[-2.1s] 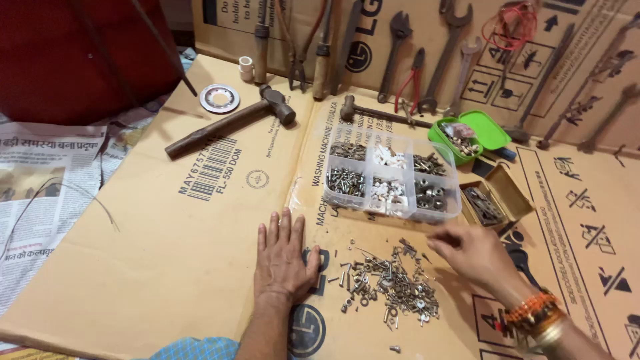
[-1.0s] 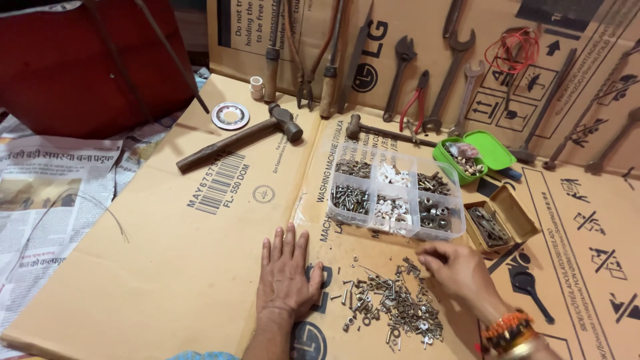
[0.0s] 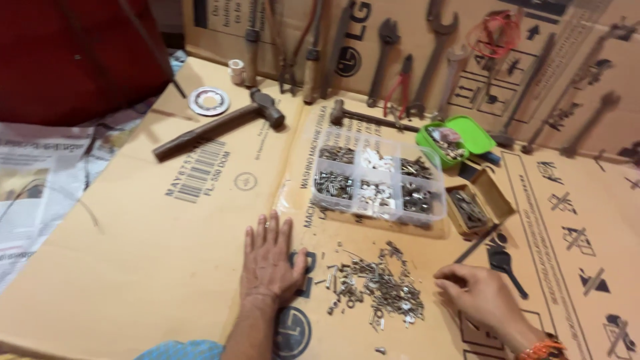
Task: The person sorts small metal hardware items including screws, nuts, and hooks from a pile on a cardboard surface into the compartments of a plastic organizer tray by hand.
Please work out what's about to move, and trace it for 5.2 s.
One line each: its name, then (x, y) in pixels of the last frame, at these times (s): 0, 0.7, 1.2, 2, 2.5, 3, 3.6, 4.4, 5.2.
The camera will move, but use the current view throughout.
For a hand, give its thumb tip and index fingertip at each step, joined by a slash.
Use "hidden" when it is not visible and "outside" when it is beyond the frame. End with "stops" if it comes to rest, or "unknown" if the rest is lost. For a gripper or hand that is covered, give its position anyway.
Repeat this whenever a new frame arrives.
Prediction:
small silver screw: hidden hidden (411, 269) (387, 205) hidden hidden hidden hidden hidden
right hand: (434, 278)/(438, 271) (418, 273)/(417, 267) (416, 270)/(416, 270) (393, 217)/(392, 211) (398, 206)/(397, 200) (455, 290)/(457, 280) (426, 291)/(424, 280) (414, 283)/(409, 279) (449, 218)/(449, 212)

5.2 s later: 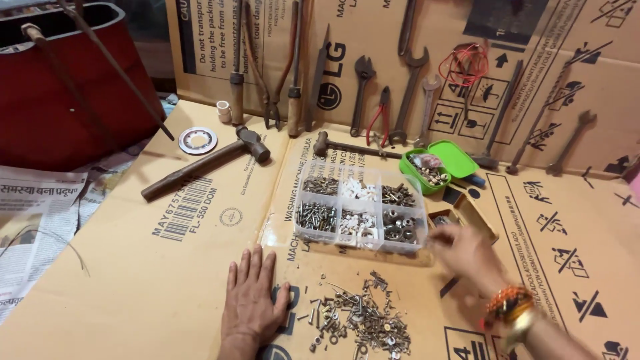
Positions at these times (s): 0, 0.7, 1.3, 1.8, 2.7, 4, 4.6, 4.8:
short silver bolt: outside outside outside outside outside outside (390, 267) (382, 226)
right hand: (430, 245)/(430, 239) (418, 331)/(418, 321) (394, 332)/(395, 323) (384, 229)/(383, 219) (384, 358)/(386, 345) outside (395, 263)/(391, 259) (387, 219)/(385, 216)

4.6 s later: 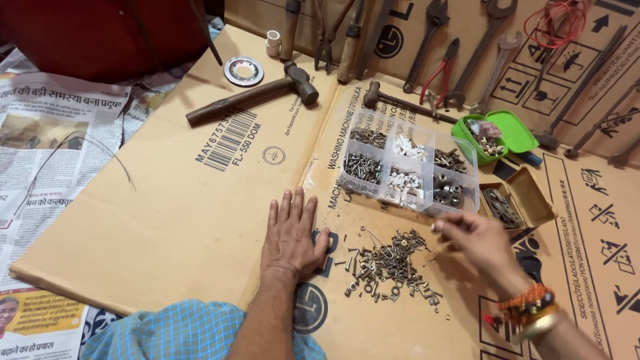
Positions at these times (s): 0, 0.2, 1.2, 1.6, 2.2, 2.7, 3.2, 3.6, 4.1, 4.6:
short silver bolt: (435, 229) (434, 187) hidden hidden hidden hidden hidden hidden hidden hidden
small metal nut: hidden hidden hidden hidden hidden hidden (370, 270) (398, 244) (425, 194) hidden
right hand: (442, 226)/(437, 221) (442, 180)/(440, 177) (384, 299)/(383, 288) (409, 190)/(410, 183) (407, 271)/(403, 261) (345, 307)/(345, 298) (376, 276)/(372, 266) (408, 245)/(398, 236) (426, 194)/(421, 191) (424, 188)/(422, 180)

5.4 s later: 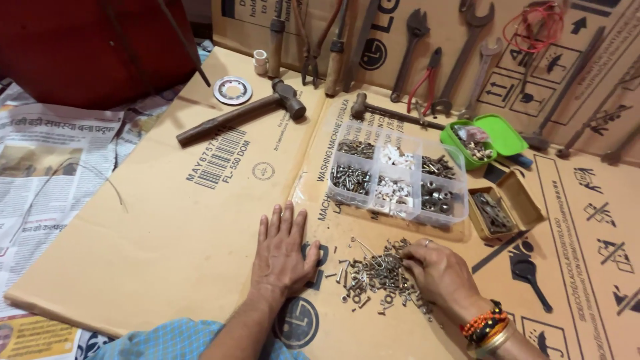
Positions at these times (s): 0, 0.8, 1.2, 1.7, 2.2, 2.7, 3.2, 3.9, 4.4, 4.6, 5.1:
long dark screw: hidden hidden hidden hidden hidden hidden hidden (414, 254) (409, 250) (411, 250) (390, 158)
right hand: (406, 261)/(405, 255) (480, 172)/(480, 170) (447, 218)/(447, 212) (420, 249)/(421, 244) (412, 199)/(414, 197) (424, 220)/(425, 219) (424, 255)/(423, 251) (422, 254)/(419, 263) (425, 249)/(419, 259) (426, 247)/(417, 255) (390, 156)/(393, 171)

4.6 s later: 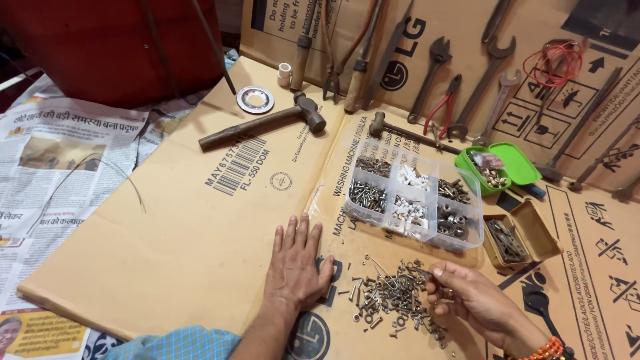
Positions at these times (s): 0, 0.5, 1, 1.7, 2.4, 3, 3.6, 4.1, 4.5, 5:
thin wire hook: (376, 265) (376, 265) (376, 265) (394, 254) (520, 228) hidden hidden hidden hidden hidden
long dark screw: (425, 272) (409, 177) hidden hidden hidden hidden hidden hidden hidden hidden
right hand: (441, 270)/(431, 277) (409, 175)/(411, 190) (401, 259)/(402, 256) (407, 263)/(407, 262) (525, 237)/(531, 235) (483, 295)/(487, 293) (510, 283)/(515, 276) (437, 303)/(436, 294) (418, 308)/(420, 292) (435, 306)/(429, 291)

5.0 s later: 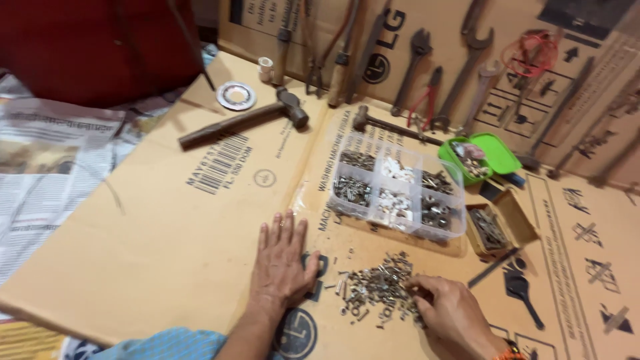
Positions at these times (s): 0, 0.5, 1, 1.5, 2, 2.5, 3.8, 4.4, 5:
thin metal nail: (410, 288) (492, 244) hidden hidden hidden hidden hidden hidden hidden
small metal screw: hidden hidden hidden (407, 289) (416, 264) (389, 206) hidden hidden hidden
right hand: (415, 296)/(410, 282) (500, 252)/(496, 238) (480, 255)/(479, 247) (412, 292)/(410, 286) (419, 271)/(416, 260) (394, 213)/(395, 207) (366, 186)/(367, 177) (351, 359)/outside (321, 321)/(330, 318)

